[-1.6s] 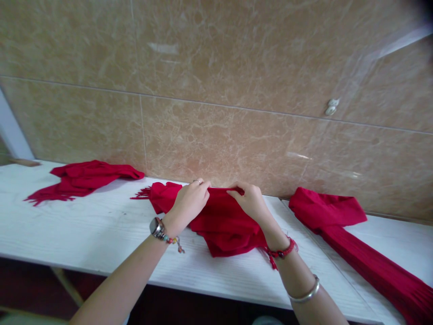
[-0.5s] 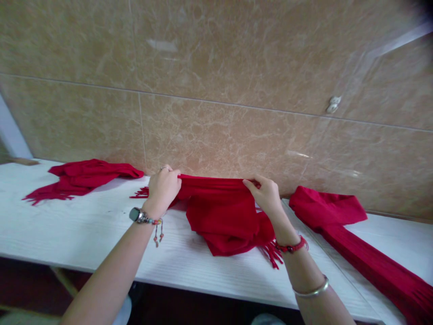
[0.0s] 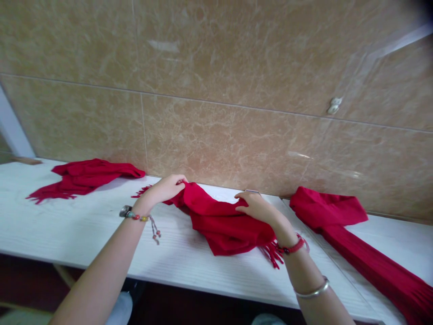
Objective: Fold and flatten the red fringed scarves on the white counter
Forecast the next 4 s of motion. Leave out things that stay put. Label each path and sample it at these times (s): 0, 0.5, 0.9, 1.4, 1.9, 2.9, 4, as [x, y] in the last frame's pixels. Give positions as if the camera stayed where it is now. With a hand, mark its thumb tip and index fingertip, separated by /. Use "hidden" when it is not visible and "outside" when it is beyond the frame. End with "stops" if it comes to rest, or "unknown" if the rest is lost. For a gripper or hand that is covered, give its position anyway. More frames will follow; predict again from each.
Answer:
red fringed scarf: [218, 220] [209, 217] [214, 211] [213, 206] [211, 221] [209, 213] [207, 222]
left hand: [183, 185]/[187, 190] [191, 172]/[188, 182] [178, 180]/[177, 186] [173, 167]/[178, 167] [203, 186]/[204, 191] [187, 180]/[184, 188] [201, 186]/[199, 195]
right hand: [237, 206]/[233, 199] [212, 206]/[211, 210] [235, 182]/[238, 189] [236, 188]/[237, 185] [206, 201]/[203, 187] [249, 177]/[248, 179] [224, 192]/[221, 178]

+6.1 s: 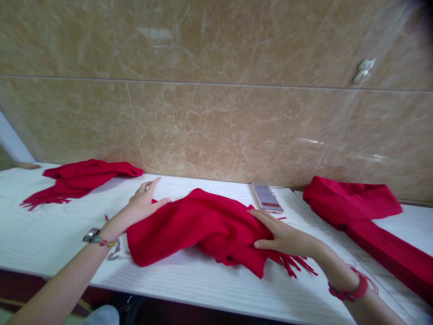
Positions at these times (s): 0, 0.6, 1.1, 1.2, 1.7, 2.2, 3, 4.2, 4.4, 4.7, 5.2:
red fringed scarf: [202, 226] [189, 211] [182, 198] [193, 206] [186, 212] [162, 202] [162, 203] [157, 203] [155, 206] [159, 206] [166, 209]
left hand: [168, 199]/[159, 179] [174, 212]/[181, 210] [189, 220]/[204, 213] [179, 210]/[196, 205] [128, 193]/[128, 192] [204, 212]/[204, 201] [188, 209]/[193, 210] [183, 199]/[186, 198] [187, 203]/[188, 210] [194, 229]/[190, 245] [206, 221]/[212, 212]
right hand: [254, 241]/[245, 212] [233, 234]/[228, 203] [236, 226]/[226, 216] [241, 224]/[229, 212] [293, 204]/[280, 194] [258, 221]/[250, 210] [256, 226]/[247, 213] [258, 236]/[247, 213] [258, 233]/[247, 228] [263, 242]/[257, 237] [274, 238]/[266, 239]

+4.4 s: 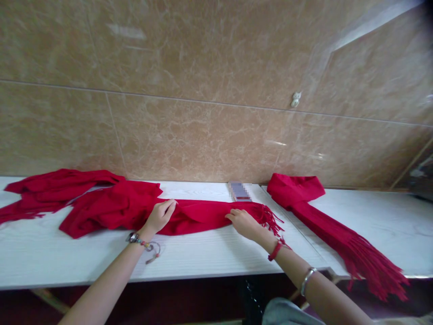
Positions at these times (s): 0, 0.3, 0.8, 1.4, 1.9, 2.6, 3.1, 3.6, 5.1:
red fringed scarf: [145, 209] [151, 209] [155, 212] [153, 209] [169, 221] [171, 224] [170, 234] [178, 227] [176, 200]
left hand: [175, 204]/[176, 210] [183, 222]/[180, 236] [192, 218]/[196, 210] [191, 214]/[194, 204] [186, 204]/[187, 196] [194, 207]/[194, 197] [191, 224]/[195, 207] [187, 200]/[189, 198] [202, 229]/[205, 203]
right hand: [234, 221]/[225, 219] [237, 226]/[233, 225] [245, 223]/[240, 225] [245, 225]/[242, 229] [260, 238]/[256, 244] [248, 206]/[244, 206] [249, 218]/[248, 215] [258, 210]/[255, 208] [244, 220]/[251, 211]

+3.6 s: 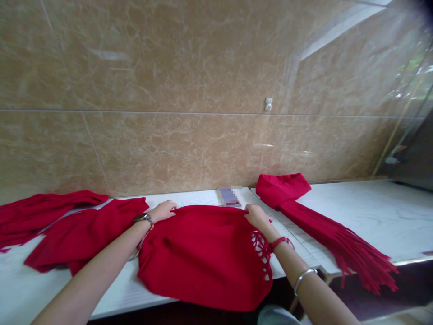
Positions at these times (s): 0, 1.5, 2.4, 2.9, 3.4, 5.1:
red fringed scarf: [166, 244] [161, 214] [164, 222] [162, 221] hidden [164, 221]
left hand: [175, 212]/[177, 211] [191, 243]/[194, 214] [202, 222]/[200, 211] unknown
right hand: [248, 215]/[245, 213] [234, 227]/[242, 217] [262, 225]/[257, 219] [278, 229]/[272, 226] unknown

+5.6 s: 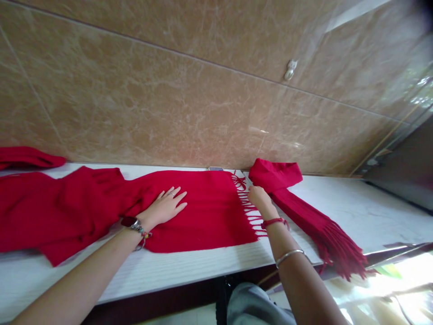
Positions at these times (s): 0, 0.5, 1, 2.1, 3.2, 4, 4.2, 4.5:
red fringed scarf: [132, 200] [133, 206] [140, 203] [130, 205] [115, 207] [134, 213] [128, 217] [115, 224]
left hand: [185, 204]/[186, 193] [185, 205]/[186, 194] [183, 205]/[186, 195] [183, 205]/[186, 195] [192, 218]/[190, 197] [53, 234]/[73, 208] outside/[12, 215] [6, 242]/[39, 214]
right hand: [252, 192]/[248, 191] [238, 181]/[234, 181] [238, 177]/[234, 173] [236, 177]/[230, 170] [225, 217]/[225, 200] [216, 226]/[211, 211] stops

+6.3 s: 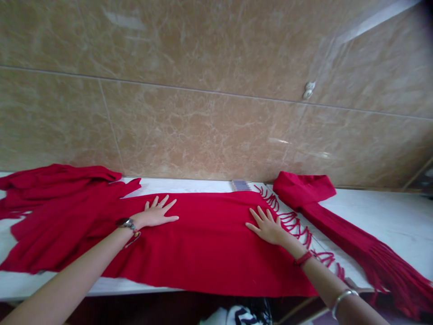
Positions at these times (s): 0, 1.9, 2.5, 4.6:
red fringed scarf: hidden [170, 242] [171, 239] [156, 236]

